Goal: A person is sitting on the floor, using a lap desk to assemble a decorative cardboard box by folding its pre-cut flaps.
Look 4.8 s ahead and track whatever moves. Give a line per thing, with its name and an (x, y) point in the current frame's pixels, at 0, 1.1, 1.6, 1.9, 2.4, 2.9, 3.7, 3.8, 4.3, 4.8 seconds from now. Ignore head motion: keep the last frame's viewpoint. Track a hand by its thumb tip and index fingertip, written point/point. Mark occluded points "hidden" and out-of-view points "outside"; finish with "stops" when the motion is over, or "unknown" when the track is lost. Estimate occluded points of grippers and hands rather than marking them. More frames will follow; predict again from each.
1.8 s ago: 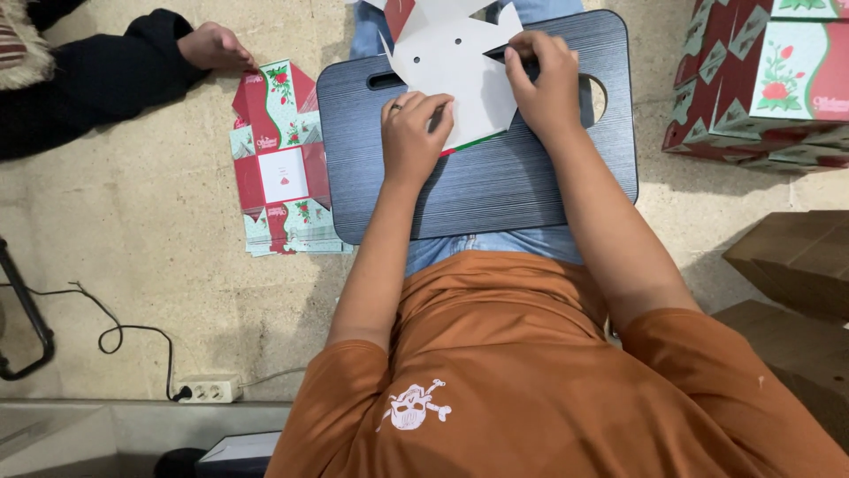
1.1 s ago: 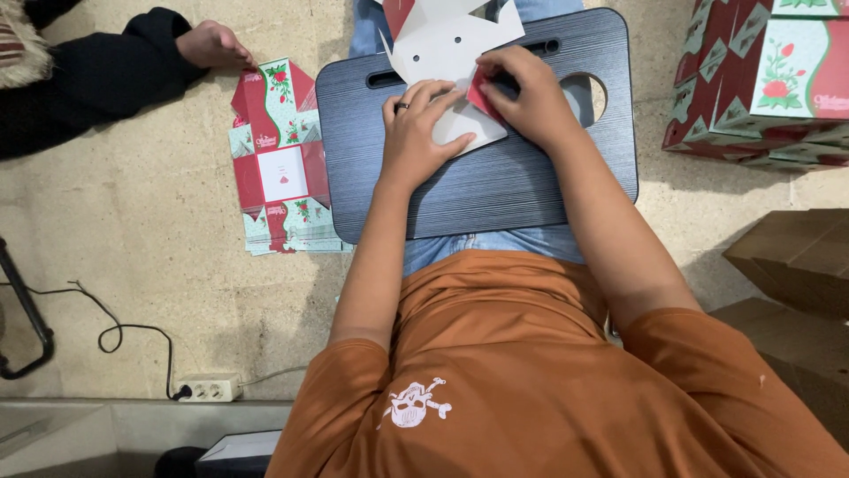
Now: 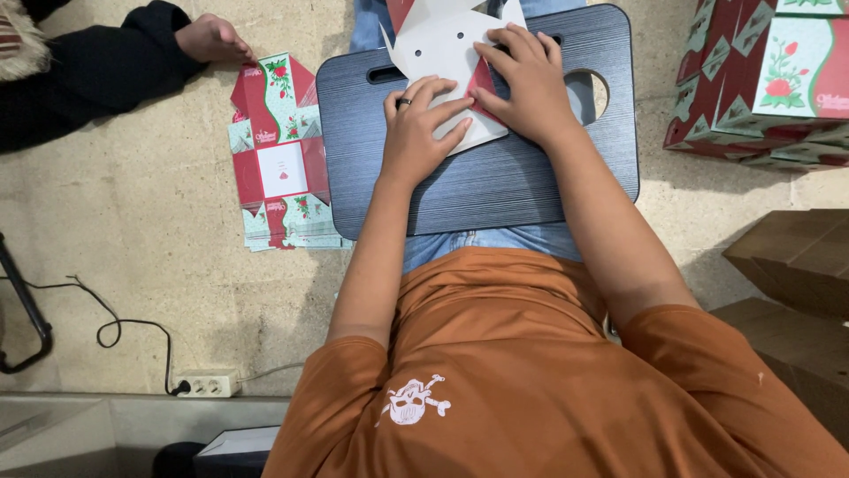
die-cut cardboard box blank, white inside with red and green print: (448, 53) (474, 47) (470, 50) (469, 51) (467, 44) (461, 59) (459, 59) (461, 59) (460, 61) (452, 72)
left hand: (469, 121)/(472, 104) (449, 104)/(450, 99) (448, 102)/(449, 99) (446, 102)/(448, 99) (447, 101)/(448, 99) (447, 105)/(447, 102) (448, 105)/(449, 102) (447, 106)/(447, 102) (446, 106)/(449, 102) (426, 133)/(427, 100)
right hand: (475, 88)/(475, 48) (451, 119)/(457, 116) (462, 109)/(468, 112) (441, 139)/(449, 142) (489, 67)/(496, 76) (475, 91)/(485, 100) (479, 84)/(487, 92) (461, 118)/(470, 122) (483, 79)/(490, 84) (457, 103)/(459, 106)

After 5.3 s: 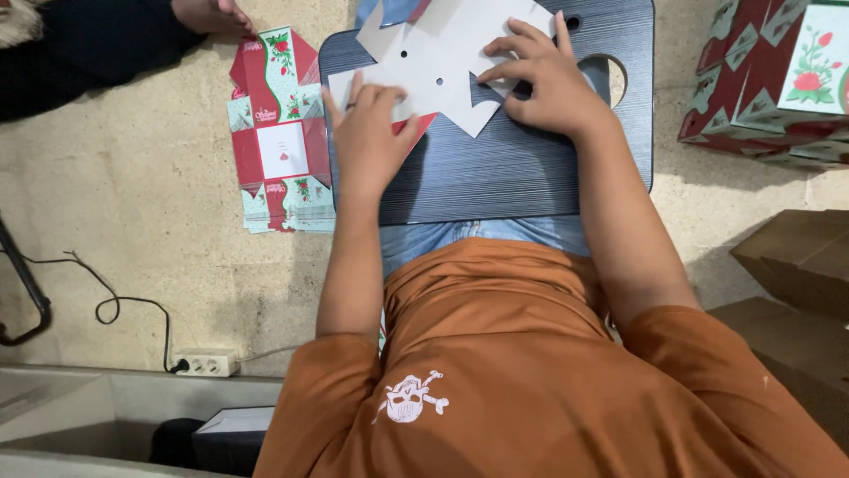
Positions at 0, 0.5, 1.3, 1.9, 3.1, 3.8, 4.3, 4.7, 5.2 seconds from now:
die-cut cardboard box blank, white inside with red and green print: (451, 56) (451, 57) (457, 50) (453, 45) (454, 56) (460, 99) (448, 90) (446, 82) (420, 42)
left hand: (414, 117)/(405, 98) (470, 136)/(455, 90) (436, 90)/(444, 70) (433, 88)/(440, 71) (400, 106)/(409, 118) (424, 111)/(418, 104) (499, 167)/(504, 111) (495, 166)/(498, 117) (449, 65)/(455, 41)
right hand: (511, 101)/(479, 88) (494, 69)/(487, 73) (478, 71)/(492, 70) (452, 95)/(462, 96) outside outside (540, 15)/(535, 6) (549, 8)/outside (562, 6)/(536, 10)

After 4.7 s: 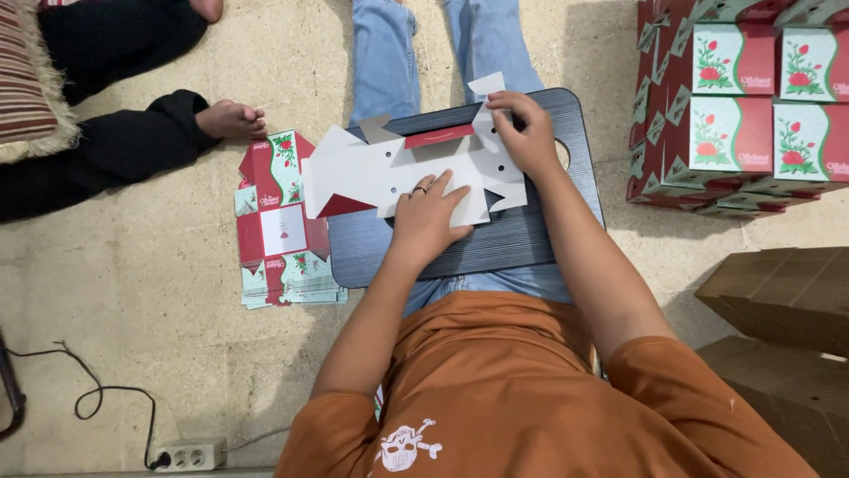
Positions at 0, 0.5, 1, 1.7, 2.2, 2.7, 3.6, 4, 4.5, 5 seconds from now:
die-cut cardboard box blank, white inside with red and green print: (422, 166) (399, 138) (397, 148) (399, 166) (402, 167) (408, 164) (418, 167) (410, 163) (412, 151) (414, 156)
left hand: (468, 230)/(467, 191) (423, 154)/(427, 137) (440, 154)/(439, 152) (450, 148)/(453, 142) (447, 154)/(450, 132) (452, 158)/(455, 147) (451, 206)/(472, 177) (455, 200)/(473, 173) (454, 189)/(470, 168) (457, 190)/(473, 170)
right hand: (496, 111)/(486, 104) (502, 109)/(485, 113) (473, 132)/(468, 133) (474, 127)/(468, 114) (470, 125)/(465, 106) (466, 126)/(461, 110) (509, 130)/(490, 98) (501, 119)/(490, 109) (498, 121)/(497, 114) (499, 118)/(497, 115)

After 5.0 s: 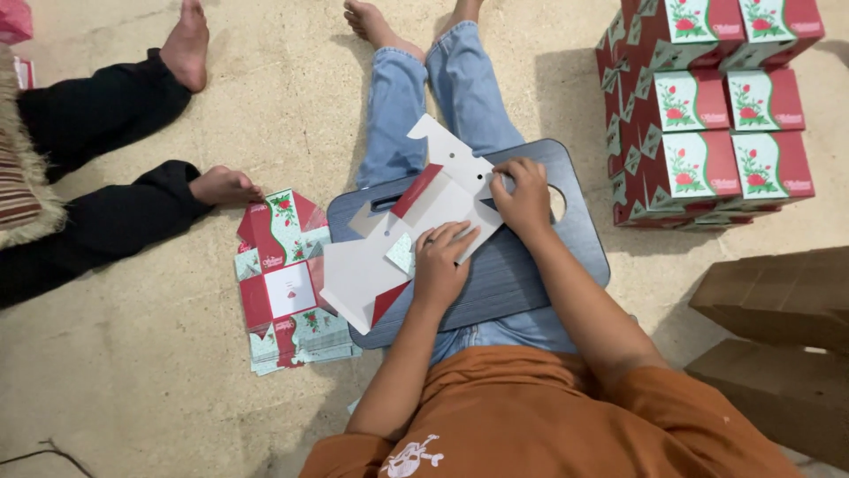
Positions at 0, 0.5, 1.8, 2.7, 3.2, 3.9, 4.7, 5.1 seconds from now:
left hand: (466, 250)/(480, 229) (464, 237)/(477, 220) (401, 235)/(383, 211) (455, 221)/(442, 191) (455, 217)/(435, 176) (466, 211)/(472, 176) (478, 219)/(471, 187) (480, 215)/(472, 187)
right hand: (497, 176)/(495, 173) (506, 165)/(501, 160) (459, 186)/(448, 174) (482, 168)/(469, 165) (497, 154)/(499, 120) (483, 167)/(474, 157) (476, 164)/(470, 153) (476, 168)/(482, 157)

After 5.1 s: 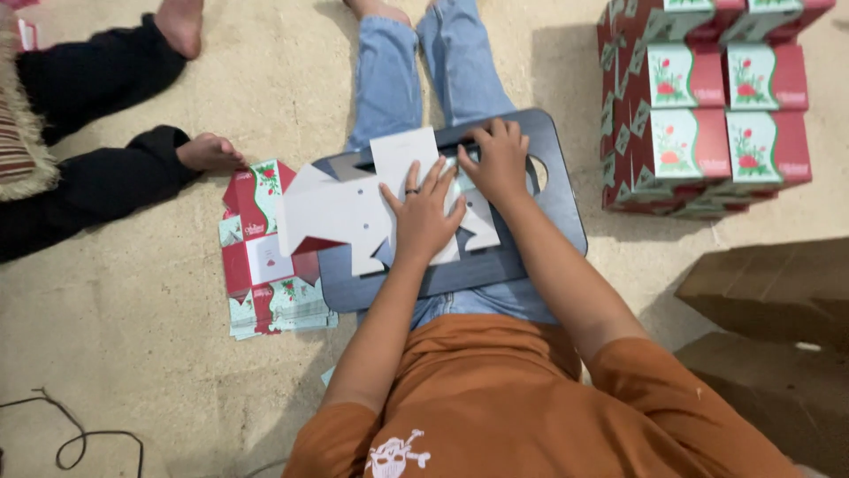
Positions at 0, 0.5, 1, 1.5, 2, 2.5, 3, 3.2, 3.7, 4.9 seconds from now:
left hand: (460, 199)/(455, 170) (456, 199)/(451, 168) (456, 198)/(448, 163) (456, 196)/(447, 160) stops
right hand: (461, 152)/(468, 141) (452, 155)/(472, 112) (467, 150)/(465, 117) (451, 149)/(462, 124) (454, 148)/(465, 127) (481, 140)/(467, 126) (463, 152)/(464, 120) (472, 149)/(461, 131) (462, 144)/(459, 132) (461, 150)/(459, 131)

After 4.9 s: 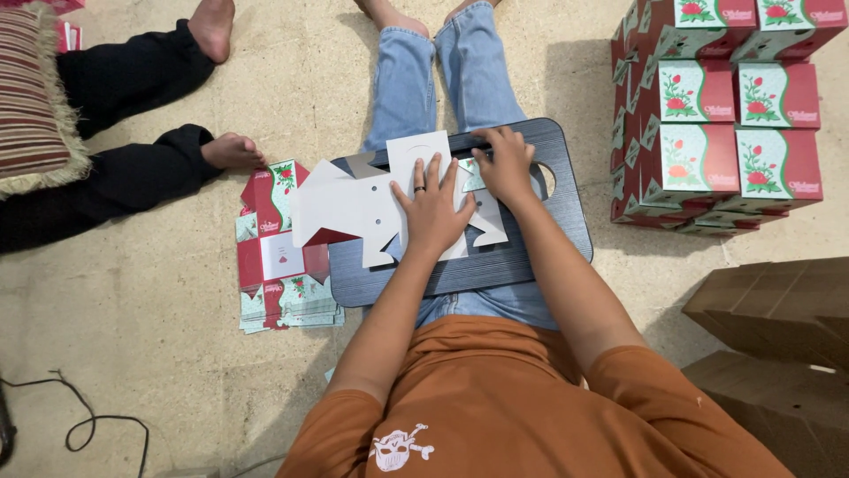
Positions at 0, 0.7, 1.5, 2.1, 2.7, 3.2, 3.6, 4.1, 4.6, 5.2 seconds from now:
die-cut cardboard box blank, white inside with red and green print: (405, 203) (405, 203) (409, 194) (393, 182) (401, 190) (404, 193) (411, 205) (409, 208) (407, 208) (407, 196)
left hand: (469, 196)/(455, 161) (468, 195)/(455, 161) (471, 185)/(457, 152) (454, 174)/(446, 151) (459, 204)/(456, 182) (466, 201)/(455, 175) (415, 203)/(438, 183) (434, 217)/(436, 194) (441, 216)/(442, 188) (445, 147)/(425, 124)
right hand: (474, 154)/(473, 136) (487, 147)/(477, 138) (490, 142)/(480, 136) (459, 146)/(463, 135) (479, 133)/(497, 95) (476, 145)/(475, 149) (470, 153)/(462, 137) (472, 155)/(467, 137) (486, 141)/(475, 131) (464, 168)/(453, 148)

